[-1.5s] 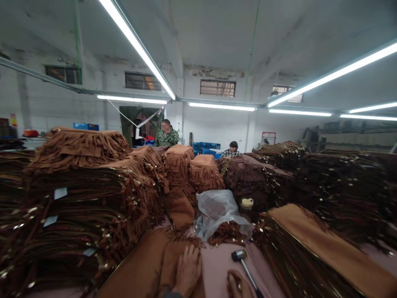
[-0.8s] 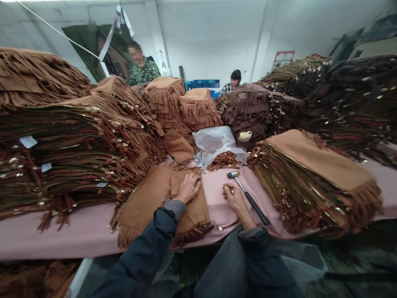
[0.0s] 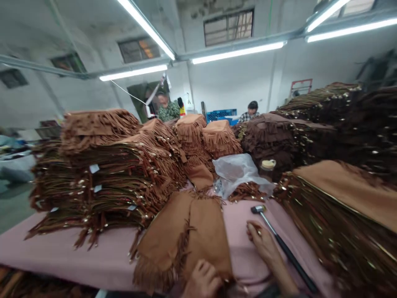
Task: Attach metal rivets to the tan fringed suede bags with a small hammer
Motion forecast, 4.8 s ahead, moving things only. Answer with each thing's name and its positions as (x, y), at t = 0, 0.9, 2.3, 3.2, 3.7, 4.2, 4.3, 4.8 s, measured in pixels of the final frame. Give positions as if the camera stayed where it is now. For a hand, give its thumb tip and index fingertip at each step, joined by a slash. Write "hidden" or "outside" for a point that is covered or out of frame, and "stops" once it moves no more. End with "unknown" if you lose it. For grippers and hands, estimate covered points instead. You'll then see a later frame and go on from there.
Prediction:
small brown leather pull strip: hidden hidden (260, 225) (230, 211) hidden hidden hidden (243, 243)
left hand: (218, 291)/(221, 295) (225, 208)/(220, 195) (237, 256)/(242, 258) (212, 201)/(210, 201) (215, 208)/(214, 206) (200, 188)/(199, 185) (197, 184)/(196, 182) (226, 230)/(230, 227)
right hand: (250, 228)/(247, 227) (254, 221)/(251, 224) (256, 222)/(252, 224) (229, 214)/(227, 215) (216, 218)/(216, 221) (230, 252)/(232, 256) (235, 252)/(235, 255) (240, 250)/(240, 252)

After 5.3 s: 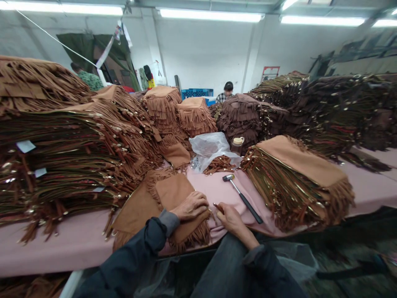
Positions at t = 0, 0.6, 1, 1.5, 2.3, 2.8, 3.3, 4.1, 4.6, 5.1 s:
tan fringed suede bag: (181, 203) (181, 203) (182, 203) (181, 199) (184, 199) (182, 197) (182, 198) (183, 199) (174, 199) (177, 198)
small brown leather pull strip: (219, 208) (224, 198) (217, 204) (230, 195) (226, 196) (220, 193) (219, 196) (219, 199) (215, 190) (210, 190)
left hand: (207, 210)/(209, 208) (208, 198)/(208, 199) (208, 203)/(209, 204) (204, 193)/(206, 195) (215, 197)/(215, 198) (220, 196)/(220, 194) (215, 198)/(217, 195) (215, 198)/(214, 199) (216, 202)/(213, 196) (216, 195)/(215, 196)
right hand: (216, 210)/(219, 214) (219, 199)/(217, 204) (215, 207)/(216, 210) (226, 195)/(222, 199) (230, 188)/(225, 195) (225, 189)/(221, 195) (225, 189)/(223, 195) (222, 190)/(220, 198) (212, 195)/(213, 196) unknown

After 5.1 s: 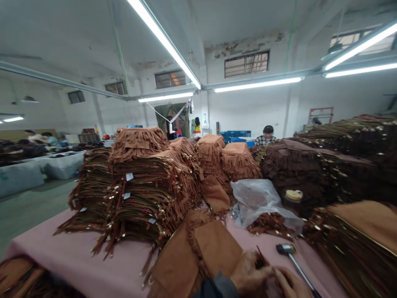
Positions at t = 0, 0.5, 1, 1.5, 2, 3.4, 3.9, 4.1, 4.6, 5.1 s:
tan fringed suede bag: (220, 252) (229, 260) (226, 264) (224, 263) (223, 265) (222, 271) stops
small brown leather pull strip: (262, 256) (259, 249) (261, 251) (265, 253) (265, 258) (269, 264) (274, 277) (273, 274) (273, 274) (274, 271)
left hand: (272, 268)/(270, 268) (262, 259)/(262, 257) (258, 254)/(257, 254) (262, 260)/(259, 263) (264, 265)/(262, 265) (266, 273)/(264, 273) (268, 278)/(265, 277) (268, 279)/(266, 278) (268, 280)/(268, 280) (266, 276)/(268, 274)

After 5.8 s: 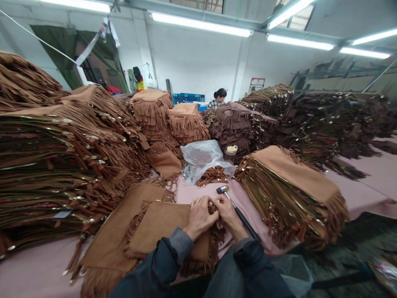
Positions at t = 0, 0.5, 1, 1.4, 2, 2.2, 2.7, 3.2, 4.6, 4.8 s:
tan fringed suede bag: (171, 231) (172, 229) (173, 229) (173, 233) (171, 233) (171, 233) (171, 234) (171, 234) (170, 239) (171, 238)
small black-handled hammer: (238, 211) (238, 211) (238, 211) (239, 213) (233, 222) (233, 223) (235, 225) (236, 223) (239, 219) (239, 219)
small brown leather pull strip: (212, 204) (212, 200) (213, 201) (216, 209) (214, 210) (214, 210) (214, 212) (214, 212) (212, 215) (213, 216)
left hand: (216, 211)/(212, 206) (210, 203)/(211, 202) (209, 205)/(212, 204) (212, 211)/(214, 213) (210, 210)/(210, 212) (208, 211)/(209, 211) (209, 212)/(209, 213) (208, 212)/(210, 213) (206, 216)/(205, 215) (205, 218)/(205, 217)
right hand: (213, 200)/(215, 204) (214, 197)/(213, 201) (216, 200)/(214, 203) (228, 203)/(228, 201) (233, 219)/(230, 221) (233, 222)/(228, 218) (234, 225)/(226, 213) (235, 221)/(226, 209) (217, 217)/(215, 215) (218, 218)/(215, 216)

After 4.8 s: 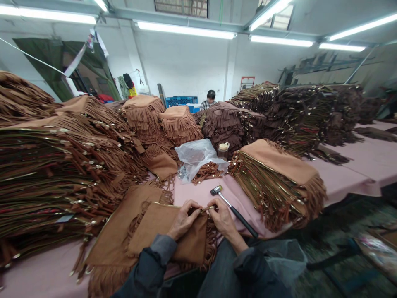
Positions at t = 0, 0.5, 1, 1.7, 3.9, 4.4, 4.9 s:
tan fringed suede bag: (169, 233) (177, 234) (210, 181) (274, 159) (270, 165) stops
tan fringed suede bag: (115, 231) (115, 231) (115, 231) (115, 231) (117, 228) (132, 234) (127, 189)
left hand: (200, 210)/(199, 210) (188, 211)/(187, 212) (191, 200)/(195, 192) (190, 211)/(192, 208) (136, 230)/(126, 219) (126, 226)/(120, 223) (138, 196)/(143, 187)
right hand: (211, 209)/(208, 208) (214, 210)/(209, 204) (236, 180)/(229, 174) (279, 170)/(276, 166) (229, 214)/(225, 209) unknown

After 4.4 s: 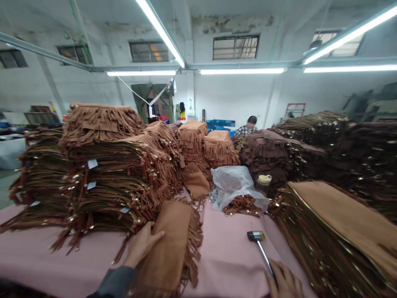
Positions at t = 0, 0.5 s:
tan fringed suede bag: (169, 244) (181, 201)
left hand: (164, 232)/(159, 227) (182, 208)/(186, 201)

